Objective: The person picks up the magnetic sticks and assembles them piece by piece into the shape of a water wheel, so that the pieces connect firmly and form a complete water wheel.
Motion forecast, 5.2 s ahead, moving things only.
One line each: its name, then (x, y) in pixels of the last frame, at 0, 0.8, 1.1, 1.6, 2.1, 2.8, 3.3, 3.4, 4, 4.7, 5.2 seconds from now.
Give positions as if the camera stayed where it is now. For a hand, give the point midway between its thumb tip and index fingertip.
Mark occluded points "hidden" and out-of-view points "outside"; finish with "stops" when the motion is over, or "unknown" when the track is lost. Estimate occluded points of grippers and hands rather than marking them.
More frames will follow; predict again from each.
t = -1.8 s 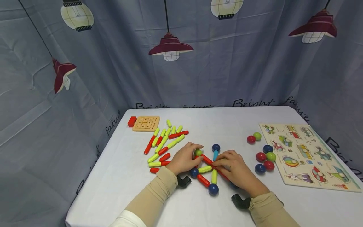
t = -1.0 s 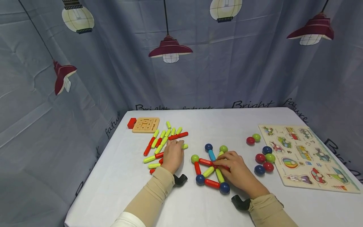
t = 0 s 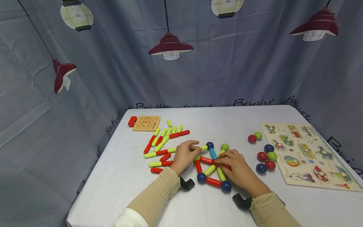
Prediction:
lime green magnetic stick: (202, 149) (201, 153) (199, 158) (196, 163) (195, 166) (199, 172) (201, 177) stops
lime green magnetic stick: (172, 150) (172, 150) (172, 150) (180, 146) (200, 149) (203, 154) (200, 158) (200, 158) (200, 158) (200, 158) (198, 164)
red magnetic stick: (162, 153) (162, 153) (162, 153) (162, 153) (162, 153) (162, 153) (167, 149) (168, 149) (173, 146) (213, 146) (213, 150)
left hand: (204, 147) (204, 152) (197, 149) (182, 147) (202, 149) (204, 153) (174, 151) (173, 151) (175, 145) (217, 148) (216, 152)
right hand: (220, 166) (220, 165) (222, 165) (218, 169) (217, 171) (220, 169) (221, 168) (221, 168) (221, 169) (219, 169) (225, 156)

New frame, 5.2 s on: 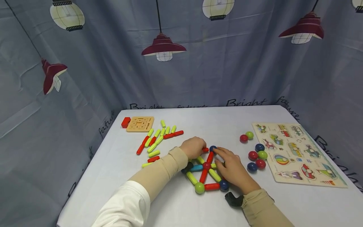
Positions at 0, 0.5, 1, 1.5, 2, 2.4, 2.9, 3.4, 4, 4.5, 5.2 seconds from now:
lime green magnetic stick: (192, 178) (200, 184) (208, 185) stops
lime green magnetic stick: (190, 164) (189, 170) (190, 175) stops
red magnetic stick: (204, 150) (197, 152) (189, 158) stops
red magnetic stick: (179, 133) (179, 133) (181, 133) (182, 137) (185, 131) (202, 143) (206, 148) stops
left hand: (208, 152) (199, 153) (181, 134) (183, 138) (190, 135) (207, 146) (206, 152) (207, 148) (191, 166) (176, 157) (173, 158)
right hand: (217, 156) (213, 165) (215, 164) (215, 165) (215, 165) (217, 160) (221, 156) (219, 158) (224, 163) stops

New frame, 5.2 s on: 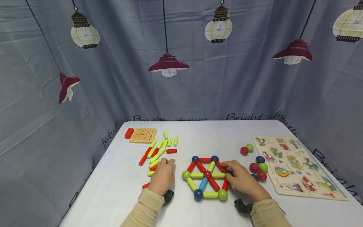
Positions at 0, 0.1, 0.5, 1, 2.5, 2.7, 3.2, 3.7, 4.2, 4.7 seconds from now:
red magnetic stick: hidden hidden (171, 168) (175, 159) (208, 167) stops
dark blue magnetic ball: (255, 178) (255, 178) (255, 178) (255, 178) (255, 178) (253, 177) (220, 156) (209, 159) stops
short lime green magnetic stick: hidden hidden hidden hidden (156, 170) (156, 170) (156, 170) (160, 168) (163, 165) (185, 165)
left hand: (176, 167) (175, 168) (175, 170) (183, 162) (193, 172) (191, 174) (192, 175) (181, 167) (167, 166) (189, 166)
right hand: (226, 170) (226, 171) (226, 170) (226, 170) (254, 169) (256, 178) (226, 159) (218, 157) (228, 166) (227, 167)

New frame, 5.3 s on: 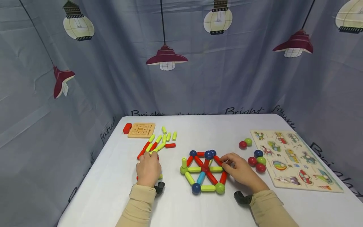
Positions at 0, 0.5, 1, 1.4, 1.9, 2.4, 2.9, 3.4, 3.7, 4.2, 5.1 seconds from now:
lime green magnetic stick: (208, 188) (208, 188) (208, 188) (208, 188) (208, 188) (208, 188) (208, 188) (208, 188) (208, 188) (206, 189) (184, 179)
lime green magnetic stick: (190, 178) (190, 178) (190, 178) (190, 178) (190, 178) (190, 178) (190, 178) (190, 178) (190, 178) (189, 178) (189, 162)
red magnetic stick: (189, 161) (189, 161) (189, 161) (189, 161) (189, 161) (189, 161) (189, 161) (189, 161) (189, 161) (190, 161) (209, 159)
short lime green magnetic stick: (184, 163) (184, 163) (184, 163) (184, 163) (184, 163) (184, 163) (184, 163) (185, 162) (185, 162) (185, 162) (196, 150)
red magnetic stick: hidden hidden (161, 160) (175, 147) (199, 154) (194, 155) (193, 155) (193, 155) (193, 155) (192, 154) (202, 150)
left hand: (162, 159) (163, 163) (164, 162) (179, 150) (200, 156) (197, 155) (199, 156) (198, 161) (199, 162) (194, 167) (187, 167)
right hand: (225, 164) (224, 164) (224, 165) (224, 165) (224, 164) (224, 164) (225, 164) (221, 156) (219, 158) (219, 159) (254, 156)

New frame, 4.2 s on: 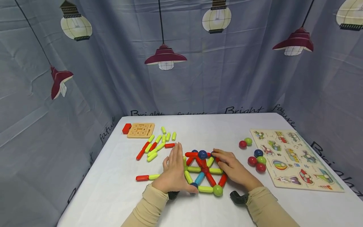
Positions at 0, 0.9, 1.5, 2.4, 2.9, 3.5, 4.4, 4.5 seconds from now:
lime green magnetic stick: (206, 189) (184, 178) stops
lime green magnetic stick: (189, 178) (189, 162) stops
red magnetic stick: (189, 161) (208, 159) stops
dark blue magnetic ball: (202, 154) (203, 158) (204, 158) (203, 164) (203, 163) stops
short lime green magnetic stick: (184, 162) (195, 150) stops
red magnetic stick: (192, 154) (202, 150) (201, 150) (199, 153) (199, 152) (201, 152) (198, 151) (198, 151)
red magnetic ball: (252, 161) (250, 161) (249, 161) (216, 145) (198, 142) stops
left hand: (193, 167) (187, 168) (207, 161) (208, 167) (207, 165) (207, 164) (183, 165) (184, 167)
right hand: (219, 159) (253, 156) (251, 161) (219, 143) (200, 140) (201, 142) (223, 173) (226, 180)

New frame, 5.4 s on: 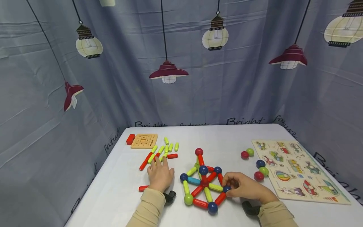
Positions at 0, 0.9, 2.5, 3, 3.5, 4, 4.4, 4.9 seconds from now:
left hand: (172, 164) (171, 169) (166, 158) (166, 167) (167, 165) (196, 166) (197, 169) (197, 169)

